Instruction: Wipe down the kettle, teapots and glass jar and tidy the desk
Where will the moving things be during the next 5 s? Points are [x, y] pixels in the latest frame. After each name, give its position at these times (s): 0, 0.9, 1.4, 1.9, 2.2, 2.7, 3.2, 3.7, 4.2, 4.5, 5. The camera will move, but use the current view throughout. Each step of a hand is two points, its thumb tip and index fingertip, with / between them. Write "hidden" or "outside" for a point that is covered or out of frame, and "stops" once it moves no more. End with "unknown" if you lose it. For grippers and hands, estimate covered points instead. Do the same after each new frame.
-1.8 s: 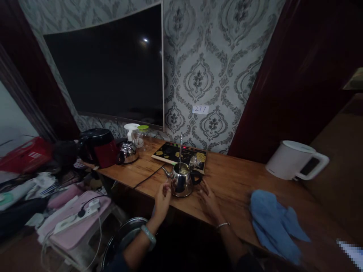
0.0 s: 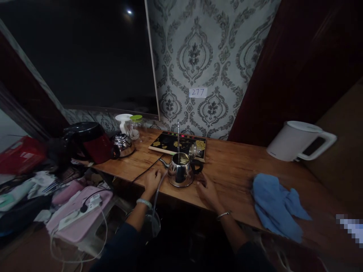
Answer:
left hand: [160, 171]/[161, 175] [161, 172]/[162, 175] [165, 172]/[162, 176] [165, 172]/[162, 176] [165, 172]/[162, 176] [166, 171]/[162, 176] [166, 172]/[163, 164] [168, 176]/[166, 165] [168, 176]/[164, 165] [169, 178]/[165, 167] [170, 178]/[169, 170]

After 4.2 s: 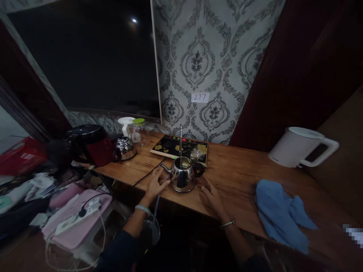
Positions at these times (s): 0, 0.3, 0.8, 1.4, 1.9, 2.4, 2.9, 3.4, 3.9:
left hand: [169, 180]/[165, 169] [170, 183]/[167, 171] [171, 183]/[170, 174] stops

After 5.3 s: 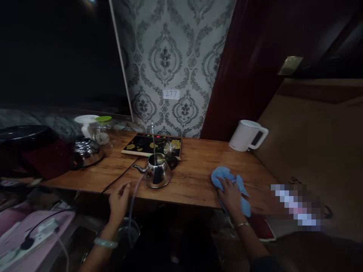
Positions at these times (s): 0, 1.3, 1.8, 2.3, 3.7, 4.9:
blue cloth: [231, 189] [254, 190] stops
left hand: [129, 184]/[131, 183] [135, 172]/[136, 173] [134, 173]/[135, 174] [134, 176]/[135, 176] [134, 179]/[136, 176] [133, 179]/[136, 176]
right hand: [222, 187]/[218, 178] [232, 182]/[233, 174] [210, 178]/[206, 172] [211, 181]/[208, 176] [210, 182]/[209, 178] [209, 182]/[209, 179]

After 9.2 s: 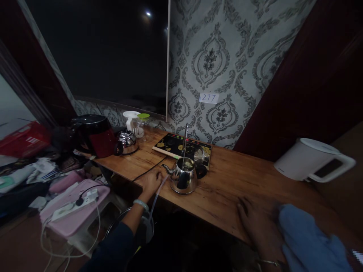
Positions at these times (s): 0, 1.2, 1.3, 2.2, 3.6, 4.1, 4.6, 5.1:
left hand: [159, 174]/[161, 173] [159, 174]/[161, 175] [159, 175]/[161, 174] [159, 175]/[161, 174] [176, 177]/[175, 163] [188, 185]/[191, 169] [186, 182]/[189, 170] [185, 183]/[185, 168]

